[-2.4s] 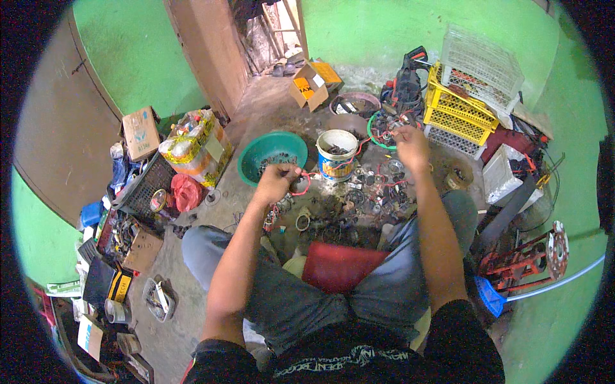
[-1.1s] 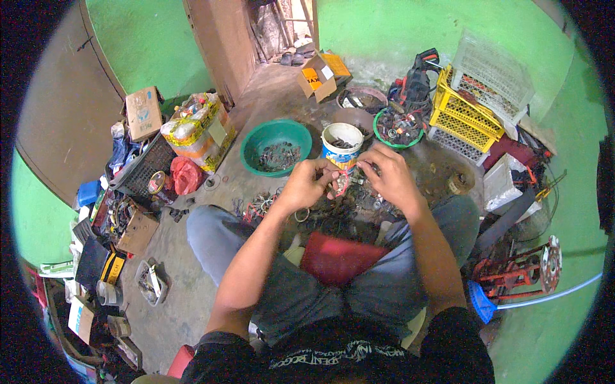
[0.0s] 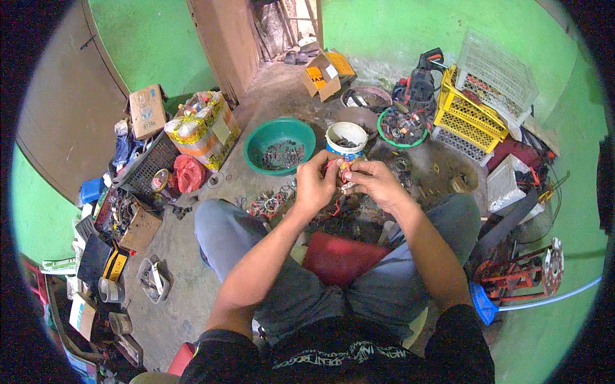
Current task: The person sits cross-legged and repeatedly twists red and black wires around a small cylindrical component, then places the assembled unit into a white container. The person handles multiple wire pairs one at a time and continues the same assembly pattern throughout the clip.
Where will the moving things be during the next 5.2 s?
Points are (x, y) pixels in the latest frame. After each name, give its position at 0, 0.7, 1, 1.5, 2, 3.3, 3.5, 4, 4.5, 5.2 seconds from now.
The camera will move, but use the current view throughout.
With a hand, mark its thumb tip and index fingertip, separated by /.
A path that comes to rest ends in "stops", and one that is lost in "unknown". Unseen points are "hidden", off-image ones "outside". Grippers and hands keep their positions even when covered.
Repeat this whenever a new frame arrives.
red wire coil: (342, 173) (345, 164) (347, 162) (348, 163) (327, 161) (330, 173) (332, 174) (334, 172) (336, 173) (340, 168)
left hand: (337, 160)/(338, 160) (338, 152)/(339, 153) (338, 149)/(338, 151) (339, 151)/(341, 151) (318, 146)/(319, 147) (327, 156)/(329, 160) (333, 162)/(331, 167) (330, 156)/(329, 163) (333, 156)/(329, 161) (333, 155)/(329, 157)
right hand: (347, 173)/(342, 174) (349, 159)/(352, 156) (354, 156)/(355, 161) (363, 149)/(362, 161) (398, 136)/(381, 144) (342, 169)/(342, 165) (352, 166)/(350, 161) (344, 166)/(340, 164) (344, 168)/(336, 169) (346, 162)/(346, 155)

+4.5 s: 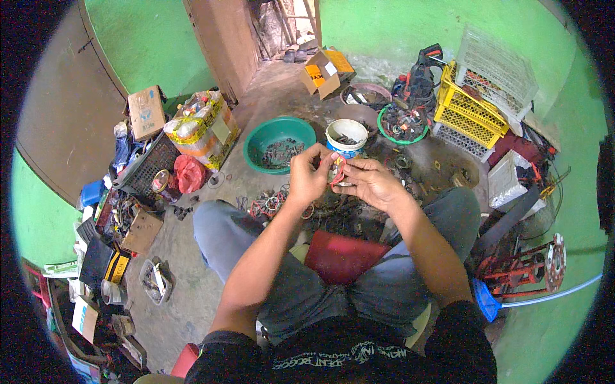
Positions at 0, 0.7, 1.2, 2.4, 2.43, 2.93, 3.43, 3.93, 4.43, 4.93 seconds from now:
red wire coil: (337, 171) (342, 166) (330, 162) (308, 150) (308, 149) (291, 141) (317, 163) (332, 168) (334, 166) (340, 162)
left hand: (334, 154)/(331, 159) (334, 153)/(330, 155) (328, 148)/(326, 149) (300, 139)/(296, 138) (300, 139)/(296, 138) (284, 129)/(285, 138) (315, 146)/(315, 155) (330, 155)/(331, 164) (329, 152)/(330, 160) (333, 148)/(332, 159)
right hand: (345, 165)/(338, 167) (348, 160)/(347, 153) (370, 153)/(361, 157) (397, 141)/(408, 144) (397, 139)/(409, 142) (418, 129)/(424, 124) (358, 185)/(353, 158) (347, 159)/(347, 155) (344, 163)/(339, 163) (346, 158)/(347, 156)

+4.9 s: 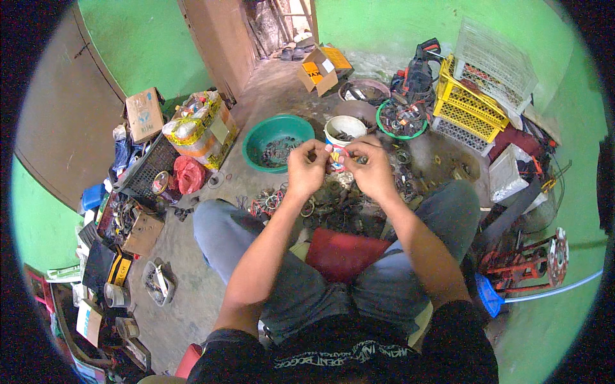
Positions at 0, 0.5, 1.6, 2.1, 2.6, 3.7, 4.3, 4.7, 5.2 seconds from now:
red wire coil: (336, 158) (330, 160) (303, 145) (307, 147) (331, 165) (332, 170) (335, 164) (333, 164) (310, 148)
left hand: (329, 144)/(329, 155) (326, 142)/(326, 154) (292, 127)/(297, 137) (295, 135)/(299, 143) (327, 152)/(329, 156) (326, 153)/(324, 158) (329, 151)/(328, 153) (330, 153)/(328, 157) (308, 137)/(303, 137)
right hand: (343, 155)/(344, 152) (362, 142)/(355, 145) (399, 137)/(394, 123) (401, 132)/(402, 124) (350, 155)/(345, 147) (338, 166)/(334, 166) (339, 165)/(340, 159) (345, 157)/(342, 157) (382, 153)/(356, 147)

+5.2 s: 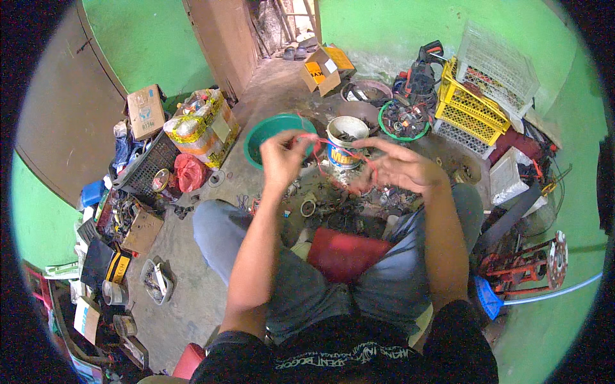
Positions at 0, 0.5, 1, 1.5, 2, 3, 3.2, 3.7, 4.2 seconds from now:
red wire coil: (312, 148) (281, 140) (306, 152) (330, 161) (333, 166) (335, 166) (336, 167) (337, 158) (323, 158)
left hand: (310, 137)/(305, 137) (269, 128)/(274, 134) (297, 138)/(295, 143) (323, 145)/(326, 152) (330, 150)/(331, 159) (329, 153)/(327, 151) (331, 152)/(329, 151) (326, 144)/(324, 142) (314, 142)/(314, 147)
right hand: (386, 153)/(359, 148) (426, 132)/(422, 129) (410, 138)/(400, 107) (348, 168)/(344, 151) (355, 154)/(355, 150) (342, 162)/(337, 160) (343, 161)/(337, 159) (341, 157)/(339, 154) (332, 161)/(332, 160)

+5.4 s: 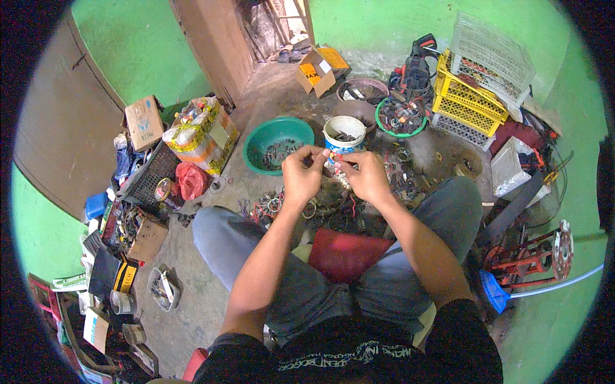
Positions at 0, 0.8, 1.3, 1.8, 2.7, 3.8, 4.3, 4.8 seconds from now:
red wire coil: (333, 166) (331, 175) (333, 171) (334, 174) (333, 172) (300, 152) (314, 161) (331, 171)
left hand: (326, 151)/(324, 154) (331, 159)/(326, 168) (327, 153)/(329, 158) (331, 157)/(331, 162) (332, 156)/(330, 161) (293, 134)/(297, 143) (307, 145)/(311, 153) (325, 153)/(326, 160)
right hand: (339, 163)/(339, 158) (336, 178)/(334, 170) (338, 166)/(335, 164) (337, 168)/(333, 166) (342, 171)/(338, 166) (392, 134)/(383, 137) (377, 145)/(370, 134) (345, 162)/(345, 157)

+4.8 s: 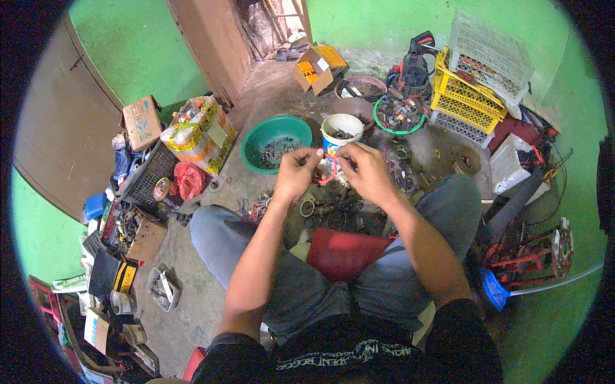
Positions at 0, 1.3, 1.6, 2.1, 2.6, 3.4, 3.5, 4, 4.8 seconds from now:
red wire coil: (327, 169) (332, 166) (336, 162) (339, 165) (319, 156) (325, 161) (324, 165) (326, 163) (317, 156)
left hand: (321, 151)/(323, 159) (322, 153)/(322, 153) (327, 151)/(328, 149) (327, 156)/(327, 152) (310, 146)/(310, 143) (314, 147)/(313, 145) (316, 148)/(315, 146) (323, 147)/(321, 147) (304, 138)/(303, 141)
right hand: (341, 160)/(341, 155) (344, 156)/(337, 156) (342, 155)/(338, 153) (343, 162)/(341, 156) (343, 170)/(338, 168) (334, 162)/(328, 159) (333, 164)/(326, 162) (331, 166)/(325, 160) (355, 155)/(343, 151)

